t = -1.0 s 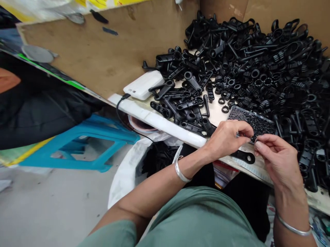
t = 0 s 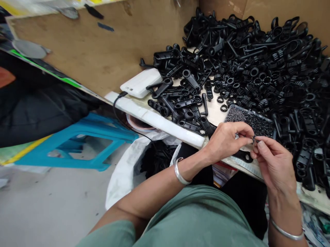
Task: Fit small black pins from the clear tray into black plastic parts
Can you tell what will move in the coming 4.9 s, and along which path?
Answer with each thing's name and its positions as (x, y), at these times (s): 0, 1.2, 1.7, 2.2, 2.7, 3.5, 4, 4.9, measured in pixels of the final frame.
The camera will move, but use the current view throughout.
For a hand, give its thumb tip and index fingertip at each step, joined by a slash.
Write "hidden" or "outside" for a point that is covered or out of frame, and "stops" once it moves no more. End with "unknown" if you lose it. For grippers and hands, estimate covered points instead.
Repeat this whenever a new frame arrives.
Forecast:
left hand: (250, 140)/(253, 140) (248, 143)/(253, 146) (250, 144)/(251, 150) (251, 147)/(253, 153) (230, 154)/(235, 153) (236, 159)/(237, 162) (236, 159)/(239, 162) (236, 160)/(236, 167)
right hand: (257, 143)/(256, 138) (253, 146)/(253, 142) (254, 149)/(253, 145) (255, 149)/(252, 147) (260, 157)/(261, 155) (248, 166)/(245, 162) (252, 160)/(248, 155) (263, 160)/(268, 155)

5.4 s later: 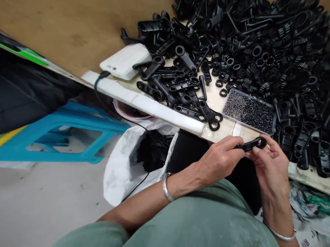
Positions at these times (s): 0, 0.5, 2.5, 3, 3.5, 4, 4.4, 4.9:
black plastic arm with ring end: (209, 116) (209, 116) (231, 124) (238, 138) (240, 138) (242, 141) (241, 138) (238, 135)
left hand: (242, 153)/(243, 159) (243, 151)/(246, 157) (222, 124)/(225, 125) (240, 146)/(242, 137) (239, 145)/(243, 139) (240, 147)/(246, 142) (236, 141)/(237, 139) (232, 122)/(232, 127)

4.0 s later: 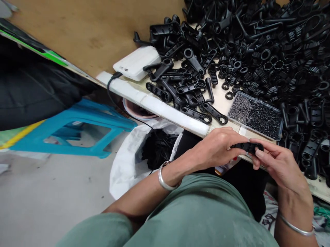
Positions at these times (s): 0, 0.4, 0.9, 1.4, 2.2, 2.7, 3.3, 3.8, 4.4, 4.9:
black plastic arm with ring end: (247, 147) (246, 143) (243, 139) (243, 139) (243, 139) (243, 139) (243, 139) (243, 139) hidden hidden
small black pin: hidden hidden hidden hidden (266, 125) (266, 133) (259, 131) (257, 132) (258, 134) (259, 134)
left hand: (245, 152)/(251, 147) (240, 145)/(242, 144) (237, 126)/(237, 131) (251, 115)/(247, 125) (252, 119)/(254, 120) (263, 127)/(257, 124) (260, 132)/(260, 127) (257, 135)/(257, 130) (258, 138)/(259, 135) (259, 138)/(259, 134)
right hand: (256, 151)/(248, 141) (257, 147)/(252, 137) (260, 124)/(255, 123) (257, 121)/(254, 122) (266, 124)/(269, 122) (270, 136)/(270, 131) (260, 137)/(265, 133) (255, 139)/(259, 138) (258, 140)/(259, 138) (258, 141)/(260, 141)

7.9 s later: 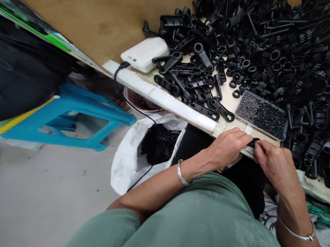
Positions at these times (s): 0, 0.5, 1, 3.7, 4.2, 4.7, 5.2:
black plastic arm with ring end: (222, 110) (222, 110) (222, 110) (253, 137) (248, 139) stops
left hand: (243, 142)/(246, 144) (240, 140)/(246, 145) (241, 140)/(248, 139) (250, 138)/(248, 139) (238, 136)/(243, 136) (238, 138)/(242, 138) (242, 140)/(243, 140)
right hand: (257, 145)/(256, 154) (261, 149)/(253, 152) (253, 145)/(249, 149) unknown

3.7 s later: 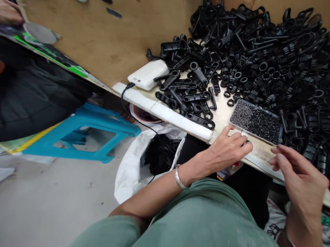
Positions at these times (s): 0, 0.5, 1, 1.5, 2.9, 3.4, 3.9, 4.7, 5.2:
small black pin: hidden hidden hidden hidden hidden hidden hidden (265, 131) (260, 135)
left hand: (244, 144)/(243, 145) (233, 143)/(238, 142) (233, 145)/(237, 144) (237, 147)/(238, 146) (236, 147)/(237, 150) (239, 135)/(235, 137) (240, 117)/(239, 126) (252, 124)/(255, 124) (255, 133)/(256, 132)

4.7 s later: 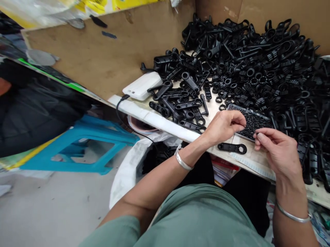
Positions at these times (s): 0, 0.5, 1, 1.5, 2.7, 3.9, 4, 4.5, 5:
black plastic arm with ring end: (232, 148) (232, 148) (232, 148) hidden (238, 151) stops
small black pin: (255, 133) (249, 138) (246, 140) (246, 141) hidden hidden hidden hidden hidden
left hand: (242, 127)/(244, 127) (245, 136)/(245, 135) (244, 140)/(243, 139) (243, 142)/(244, 143) (232, 154)/(234, 153) (230, 154)/(236, 156) (230, 154)/(236, 156) (230, 152)/(236, 155) (233, 153)/(235, 153)
right hand: (256, 134)/(256, 131) (249, 140)/(252, 136) (245, 142)/(248, 139) (247, 145)/(246, 142) (245, 156)/(243, 156) (244, 155)/(243, 161) (243, 155)/(242, 161) (243, 155)/(243, 162) (243, 155)/(245, 152)

